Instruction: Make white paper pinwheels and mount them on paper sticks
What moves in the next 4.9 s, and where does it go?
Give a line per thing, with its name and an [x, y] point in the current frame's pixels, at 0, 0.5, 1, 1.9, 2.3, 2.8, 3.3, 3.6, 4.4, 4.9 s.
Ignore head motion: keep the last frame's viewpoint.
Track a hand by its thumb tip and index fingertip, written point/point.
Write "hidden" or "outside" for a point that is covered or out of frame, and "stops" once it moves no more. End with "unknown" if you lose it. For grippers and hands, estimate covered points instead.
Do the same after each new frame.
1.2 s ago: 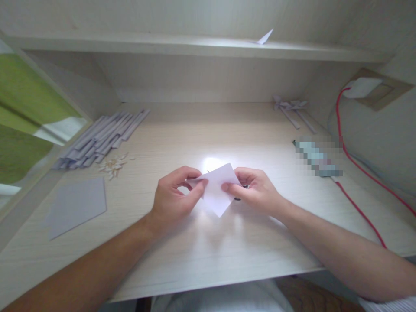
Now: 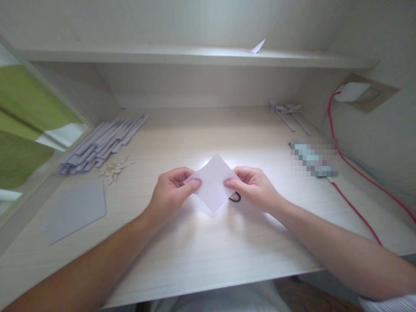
creased white paper square: [214, 184] [203, 171] [195, 168] [191, 162] [185, 156] [185, 158] [185, 156] [184, 159] [188, 161] [187, 161]
black-handled scissors: [233, 195] [233, 195] [234, 190] [238, 189] [234, 173] [239, 173] [222, 195] [218, 200] stops
left hand: [204, 182]/[202, 183] [198, 177]/[198, 184] [193, 170]/[192, 169] [191, 167]/[190, 165] [190, 166]/[187, 161] [191, 168]/[187, 170] [182, 167]/[177, 183] [180, 167]/[173, 190] [184, 169]/[176, 191] [184, 168]/[177, 190]
right hand: [225, 182]/[226, 187] [231, 174]/[235, 178] [245, 189]/[245, 189] [251, 193]/[251, 192] [236, 180]/[235, 180] [229, 189]/[229, 184] [219, 210]/[222, 209] [219, 216]/[225, 214] [218, 221]/[228, 216] [218, 216]/[236, 214]

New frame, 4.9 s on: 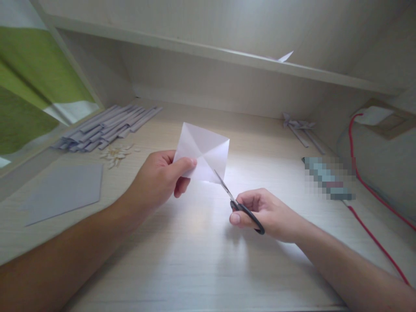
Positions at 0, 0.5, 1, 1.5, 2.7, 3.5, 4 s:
creased white paper square: [202, 154] [202, 154] [201, 155] [205, 161] stops
left hand: [197, 162]/[186, 185] [197, 162]/[186, 182] [196, 160]/[185, 181] [203, 167]/[188, 187] [203, 172]/[189, 191] stops

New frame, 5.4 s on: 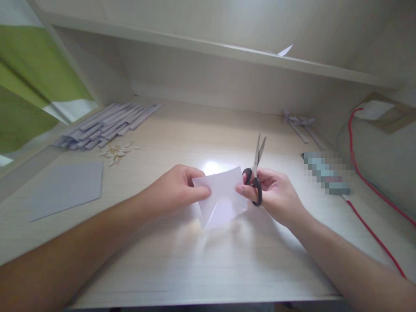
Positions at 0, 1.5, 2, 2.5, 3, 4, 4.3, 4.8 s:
creased white paper square: [220, 196] [204, 147] [205, 148] [206, 148] [206, 148] [204, 148] [204, 148] [213, 158]
black-handled scissors: [255, 171] [235, 196] stops
left hand: [211, 193]/[211, 199] [196, 154]/[186, 168] [199, 155]/[189, 169] [200, 156]/[189, 171] [199, 156]/[190, 170] [197, 156]/[189, 171] [198, 157]/[191, 171] [205, 166]/[195, 181]
right hand: [235, 188]/[242, 188] [228, 217]/[241, 219] [227, 215]/[242, 219] [227, 215]/[240, 219] [227, 215]/[247, 216] [226, 213]/[248, 217] [226, 211]/[249, 215] [226, 214]/[246, 215]

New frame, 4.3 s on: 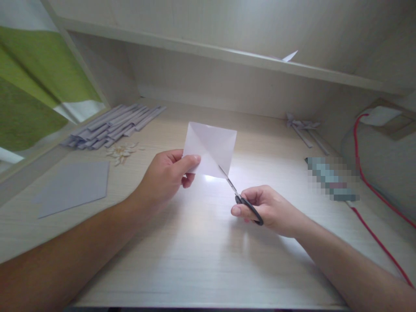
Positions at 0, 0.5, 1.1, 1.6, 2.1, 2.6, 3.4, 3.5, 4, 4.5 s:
creased white paper square: [209, 151] [217, 160] [217, 160] [217, 160] [218, 160] [218, 160] [214, 156] [211, 154] [207, 149] [225, 189]
black-handled scissors: [239, 197] [238, 197] [238, 197] [239, 196] [239, 196] [239, 196] [238, 199] [238, 199] [247, 189] [269, 166]
left hand: [202, 159]/[195, 172] [209, 168]/[199, 182] [209, 168]/[199, 183] [209, 168]/[198, 183] [211, 169]/[199, 185] [210, 169]/[199, 185] [207, 164]/[199, 177] [205, 162]/[199, 174] [200, 159]/[194, 170] [214, 191]/[206, 202]
right hand: [229, 214]/[253, 219] [230, 217]/[249, 218] [230, 215]/[253, 217] [229, 214]/[253, 219] [229, 214]/[251, 219] [229, 213]/[252, 219] [230, 217]/[250, 219] [231, 217]/[251, 219] [233, 197]/[251, 207] [247, 179]/[248, 180]

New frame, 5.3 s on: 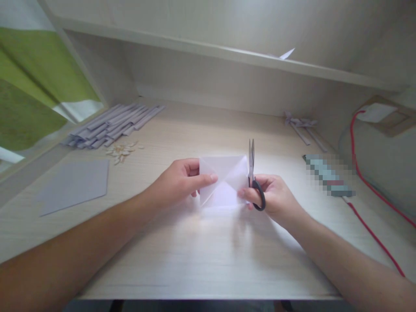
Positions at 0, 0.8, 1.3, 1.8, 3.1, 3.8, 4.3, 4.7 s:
creased white paper square: [223, 181] [215, 153] [207, 145] [210, 149] [208, 146] [219, 155] stops
black-handled scissors: [252, 176] [252, 171] [237, 191] [237, 194] [238, 191] stops
left hand: [219, 179]/[215, 181] [205, 162]/[199, 175] [197, 156]/[190, 171] [200, 159]/[192, 173] [199, 157]/[192, 171] [208, 167]/[199, 182] stops
right hand: [237, 194]/[245, 200] [238, 183]/[240, 190] [230, 211]/[246, 216] [230, 214]/[252, 215] [228, 207]/[249, 215] [229, 209]/[247, 212] [229, 206]/[250, 213] [229, 204]/[249, 213]

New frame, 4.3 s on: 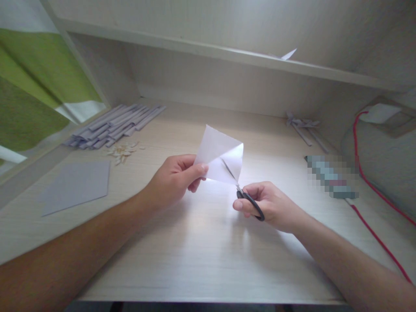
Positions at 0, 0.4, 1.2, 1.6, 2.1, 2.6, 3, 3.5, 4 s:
creased white paper square: [219, 156] [219, 156] [219, 156] [219, 156] [219, 155] [208, 148] [219, 184] [227, 185] [230, 177]
black-handled scissors: [239, 191] [240, 191] [241, 191] [241, 191] [241, 191] [240, 197] [268, 162] [261, 172] [265, 169]
left hand: [209, 167]/[200, 183] [209, 167]/[200, 184] [208, 169]/[199, 184] [208, 168]/[199, 184] [209, 168]/[199, 184] [197, 157]/[192, 167] [206, 181]/[200, 188] [225, 187]/[221, 192] [223, 183]/[213, 199]
right hand: [230, 207]/[251, 215] [230, 206]/[251, 215] [231, 206]/[253, 214] [230, 206]/[253, 214] [230, 207]/[254, 214] [232, 215]/[253, 215] [245, 175]/[246, 174] [241, 184]/[245, 193] [242, 182]/[247, 189]

